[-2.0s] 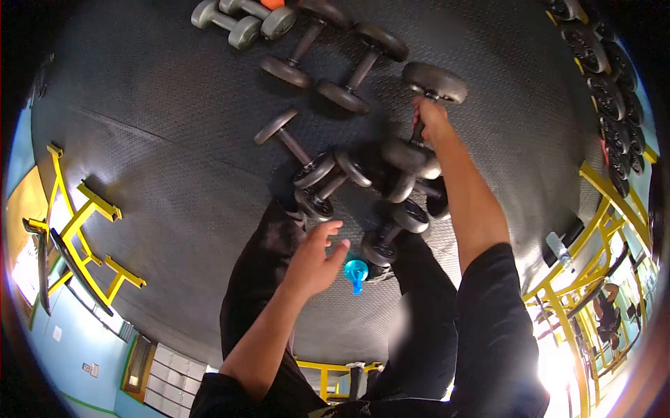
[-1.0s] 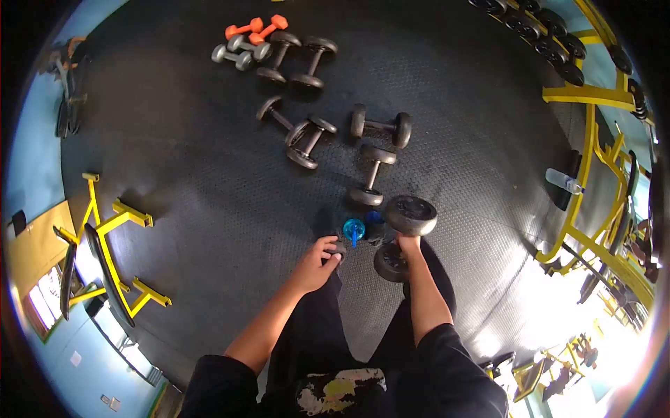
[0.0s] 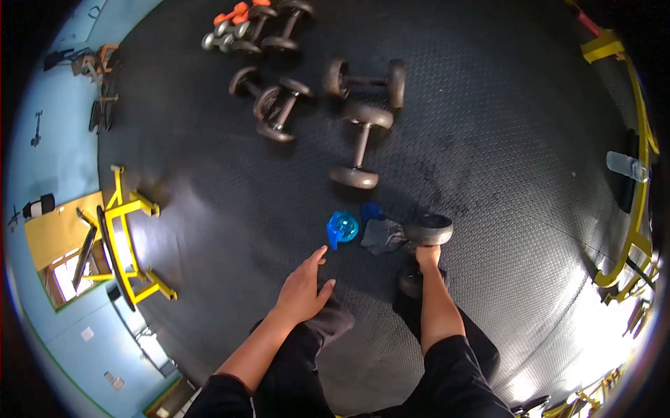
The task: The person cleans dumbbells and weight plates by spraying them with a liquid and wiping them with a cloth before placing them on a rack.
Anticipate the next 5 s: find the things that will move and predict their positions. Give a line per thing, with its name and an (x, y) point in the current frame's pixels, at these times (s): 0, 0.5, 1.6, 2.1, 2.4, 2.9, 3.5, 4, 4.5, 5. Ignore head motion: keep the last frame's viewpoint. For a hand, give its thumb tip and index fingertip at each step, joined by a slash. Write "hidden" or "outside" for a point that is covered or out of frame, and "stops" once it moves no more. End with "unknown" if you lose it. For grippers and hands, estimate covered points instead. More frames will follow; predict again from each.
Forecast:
large black dumbbell: (425, 253) (424, 247) (421, 241) (436, 228) (441, 208) stops
blue spray bottle: (341, 228) (345, 226) (355, 251) (379, 255) (378, 243) (366, 209) (354, 255) (388, 258) (401, 257) (403, 262)
blue and gray cloth: (381, 231) (381, 231) (381, 231) (381, 231) (381, 231) (381, 231) (387, 257) (475, 347) (496, 293) (496, 289)
left hand: (332, 285)/(321, 249) (353, 240)/(336, 206) (361, 258)/(360, 229) (386, 261)/(393, 241) (386, 245)/(396, 232) (374, 211)/(378, 195) (360, 258)/(364, 239) (401, 260)/(405, 243) (413, 258)/(414, 241) (419, 266)/(422, 250)
right hand: (419, 238)/(427, 233) (416, 237)/(423, 237) (413, 290)/(405, 257) (441, 233)/(436, 209) (444, 171)/(454, 183) (374, 201)/(383, 203) (390, 259)/(391, 243) (467, 380)/(501, 347) (511, 303)/(520, 290) (514, 301)/(522, 288)

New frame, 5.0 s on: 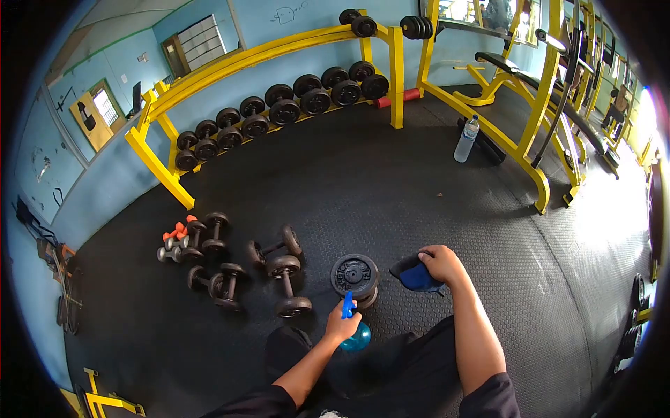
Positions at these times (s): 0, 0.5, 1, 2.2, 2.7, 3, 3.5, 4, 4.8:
blue spray bottle: (353, 327) (351, 323) (338, 327) (332, 327) stops
blue and gray cloth: (417, 274) (425, 270) (413, 256) (357, 264) (354, 273) (362, 270) (353, 256) (352, 273) (341, 261)
left hand: (359, 314)/(354, 305) (356, 317)/(349, 303) (343, 327)/(325, 304) (333, 303)/(327, 286) (330, 302)/(329, 286) (328, 299)/(327, 284) (326, 301)/(328, 287) (317, 299)/(328, 292) (319, 297)/(326, 290)
right hand: (422, 257)/(423, 251) (424, 259)/(430, 255) (430, 229)/(422, 240) (331, 286)/(356, 268) (339, 309)/(348, 292) (350, 304)/(362, 288) (328, 269)/(358, 257) (353, 312)/(356, 290) (345, 252)/(356, 250)

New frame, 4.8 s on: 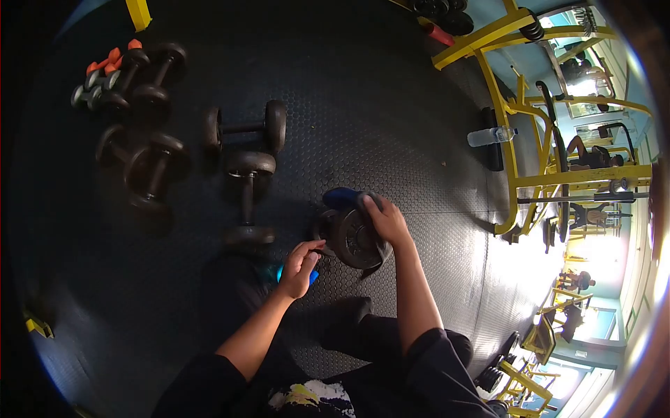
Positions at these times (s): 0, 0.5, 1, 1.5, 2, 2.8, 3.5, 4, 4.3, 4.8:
large black dumbbell: (354, 236) (354, 236) (354, 236) (354, 236) (354, 236) (359, 234) (374, 207) (361, 183) (353, 181) (370, 182)
blue and gray cloth: (348, 201) (333, 206) (378, 256) (344, 196) (346, 230) (446, 288) (445, 299) (446, 300) (444, 289) (442, 295)
left hand: (315, 255)/(324, 242) (314, 252)/(323, 247) (314, 253)/(323, 246) (310, 252)/(317, 243) (288, 239)/(290, 224) (349, 236)/(335, 216) (385, 168)/(373, 155) (369, 132)/(365, 140) (361, 136)/(345, 143) (367, 220)/(368, 200)
right hand: (367, 200)/(372, 197) (344, 211)/(352, 205) (378, 251)/(383, 251) (360, 203)/(362, 203) (351, 279)/(346, 271) (458, 287)/(463, 280) (452, 307)/(452, 294) (451, 316)/(452, 303) (452, 308)/(450, 297) (446, 309)/(443, 298)

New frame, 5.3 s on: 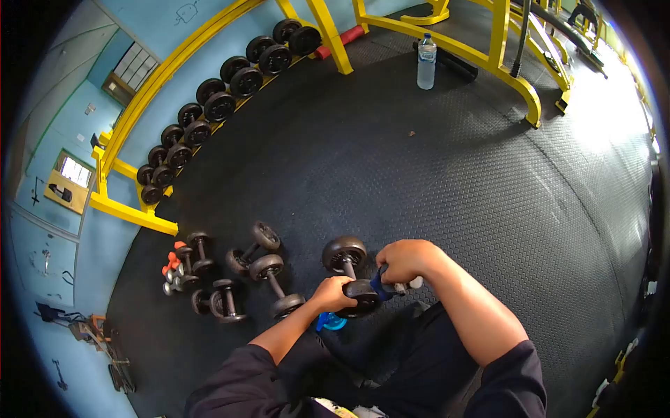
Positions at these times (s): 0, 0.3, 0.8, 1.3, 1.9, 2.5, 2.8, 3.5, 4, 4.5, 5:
large black dumbbell: (351, 276) (353, 286) (330, 269) stops
blue spray bottle: (331, 320) (331, 320) (331, 320) (332, 313) (315, 335) (317, 324) (324, 310) (298, 320) stops
blue and gray cloth: (389, 284) (396, 277) (389, 272) (398, 272) (400, 275) (407, 269) (380, 256) (324, 304) (322, 281) (315, 285) (302, 278)
left hand: (353, 302)/(353, 284) (346, 285)/(345, 270) (301, 266)/(309, 261) (338, 325)/(323, 293) (312, 326)/(311, 313) (317, 318)/(306, 302) (329, 313)/(309, 298) (289, 297)/(285, 285) (283, 297)/(289, 284) stops
right hand: (388, 283)/(385, 272) (399, 273)/(392, 260) (388, 254)/(387, 249) (398, 258)/(398, 250) (404, 260)/(402, 253) (409, 255)/(408, 244) (400, 245)/(394, 227) (337, 313)/(327, 289) (322, 255)/(328, 238) (320, 285)/(314, 260) (312, 292)/(303, 274)

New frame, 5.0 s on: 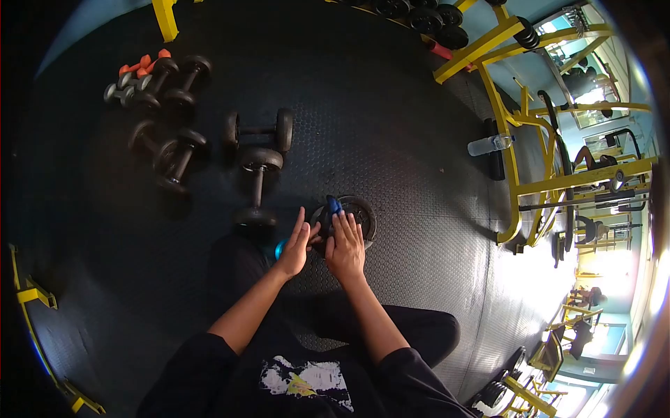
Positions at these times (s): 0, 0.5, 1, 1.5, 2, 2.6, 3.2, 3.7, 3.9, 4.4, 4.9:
large black dumbbell: (345, 222) (345, 222) (345, 222) (345, 222) (345, 222) (345, 222) (345, 222) (345, 222) (349, 223) (378, 223) (379, 234)
blue spray bottle: (281, 251) (281, 251) (281, 251) (281, 251) (281, 251) (291, 246) (284, 237) stops
blue and gray cloth: (333, 217) (346, 214) (373, 217) (349, 204) (352, 252) (317, 191) (314, 219) (407, 265) (375, 274) (381, 296) (413, 285)
left hand: (304, 224)/(300, 210) (302, 229)/(295, 212) (293, 221)/(289, 205) (279, 214)/(280, 201) (289, 217)/(289, 207) (293, 249)/(287, 229) (289, 245)/(283, 224) (336, 213)/(322, 198) (341, 211)/(335, 196) (408, 222)/(397, 196) (410, 243)/(411, 221)
right hand: (333, 239)/(338, 216) (351, 216)/(361, 195) (369, 234)/(380, 214) (313, 229)/(319, 222) (371, 208)/(368, 211) (357, 192)/(349, 182) (332, 276)/(334, 264) (380, 283)/(385, 282) (382, 298)/(383, 295) (377, 314)/(373, 307) (423, 298)/(430, 266)

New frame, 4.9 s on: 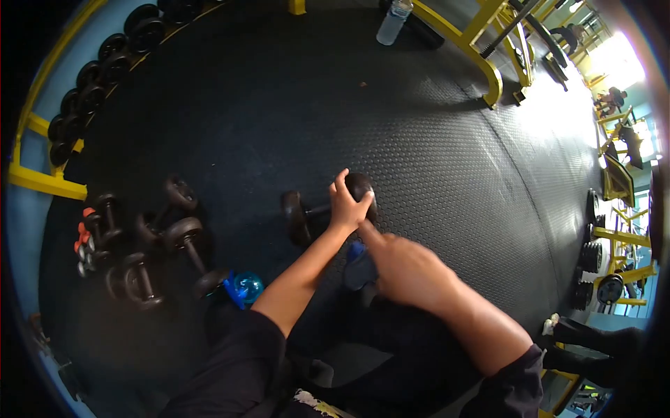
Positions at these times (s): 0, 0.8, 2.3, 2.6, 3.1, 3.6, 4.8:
blue and gray cloth: (359, 271) (297, 201) (345, 176) (345, 187) (361, 231) (313, 213) (317, 227)
left hand: (363, 196)/(342, 172) (259, 215)/(287, 203) (284, 200)/(279, 196) (283, 197)/(279, 195) (282, 190)/(281, 193) (275, 211)/(284, 201) (280, 185)/(289, 188)
right hand: (386, 277)/(370, 228) (289, 229)/(277, 202) (340, 189)/(347, 187) (336, 177)/(344, 181) (352, 258)/(352, 236) (282, 221)/(307, 195) (310, 221)/(301, 218)

